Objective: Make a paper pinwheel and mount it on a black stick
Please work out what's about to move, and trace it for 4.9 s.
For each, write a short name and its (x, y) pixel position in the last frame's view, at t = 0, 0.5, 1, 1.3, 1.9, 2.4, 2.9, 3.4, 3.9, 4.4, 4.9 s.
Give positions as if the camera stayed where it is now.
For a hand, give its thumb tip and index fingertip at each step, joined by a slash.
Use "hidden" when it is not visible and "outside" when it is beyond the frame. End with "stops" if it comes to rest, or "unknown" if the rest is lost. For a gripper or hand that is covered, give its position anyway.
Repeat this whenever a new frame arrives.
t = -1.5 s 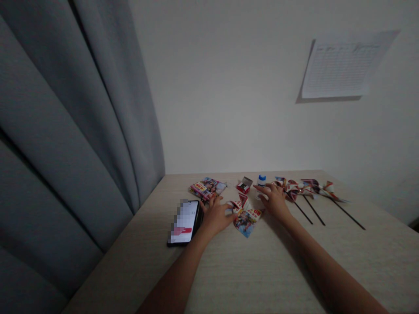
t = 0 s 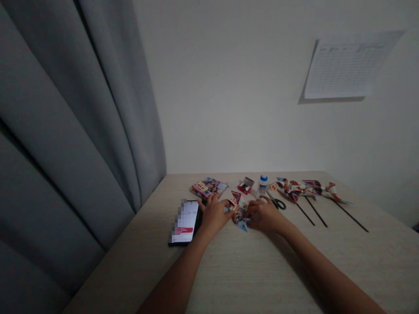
right hand: (251, 223)/(246, 219) (252, 213)/(244, 213) (248, 210)/(248, 208) (248, 208)/(244, 206) (248, 209)/(239, 206) stops

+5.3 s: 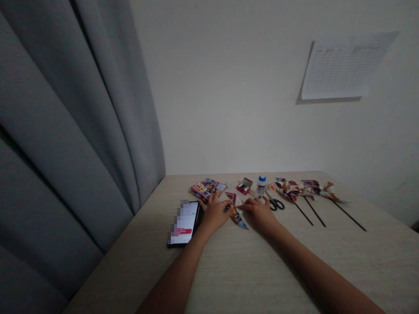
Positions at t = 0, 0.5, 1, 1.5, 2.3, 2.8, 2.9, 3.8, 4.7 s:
right hand: (247, 210)/(238, 209) (247, 210)/(238, 209) (247, 210)/(238, 208) (247, 210)/(238, 208) (261, 199)/(256, 196) (252, 202)/(247, 199) (247, 206)/(242, 203) (242, 213)/(238, 208) (245, 213)/(237, 210)

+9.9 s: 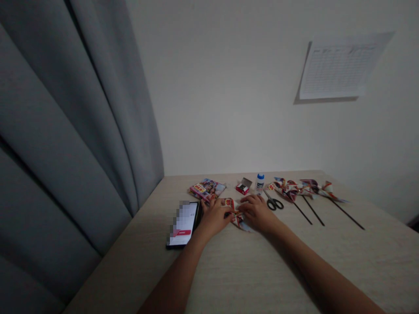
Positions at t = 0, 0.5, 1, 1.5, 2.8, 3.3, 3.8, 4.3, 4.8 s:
right hand: (244, 212)/(237, 210) (241, 216)/(236, 214) (242, 216)/(237, 213) (243, 215)/(235, 212) (246, 195)/(242, 193) (243, 192)/(243, 194) (244, 191)/(242, 191) (244, 192)/(243, 194) (243, 192)/(241, 191)

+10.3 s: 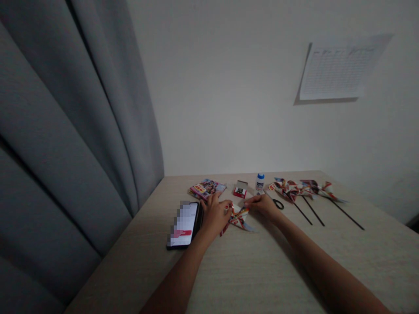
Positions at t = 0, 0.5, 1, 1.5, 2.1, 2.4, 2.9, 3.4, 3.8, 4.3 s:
right hand: (245, 205)/(244, 204) (246, 202)/(246, 205) (243, 202)/(246, 206) (240, 204)/(241, 209) (240, 204)/(240, 209) (241, 204)/(240, 204) (241, 205)/(240, 205) (244, 208)/(244, 208) (244, 213)/(243, 212) (241, 216)/(240, 215)

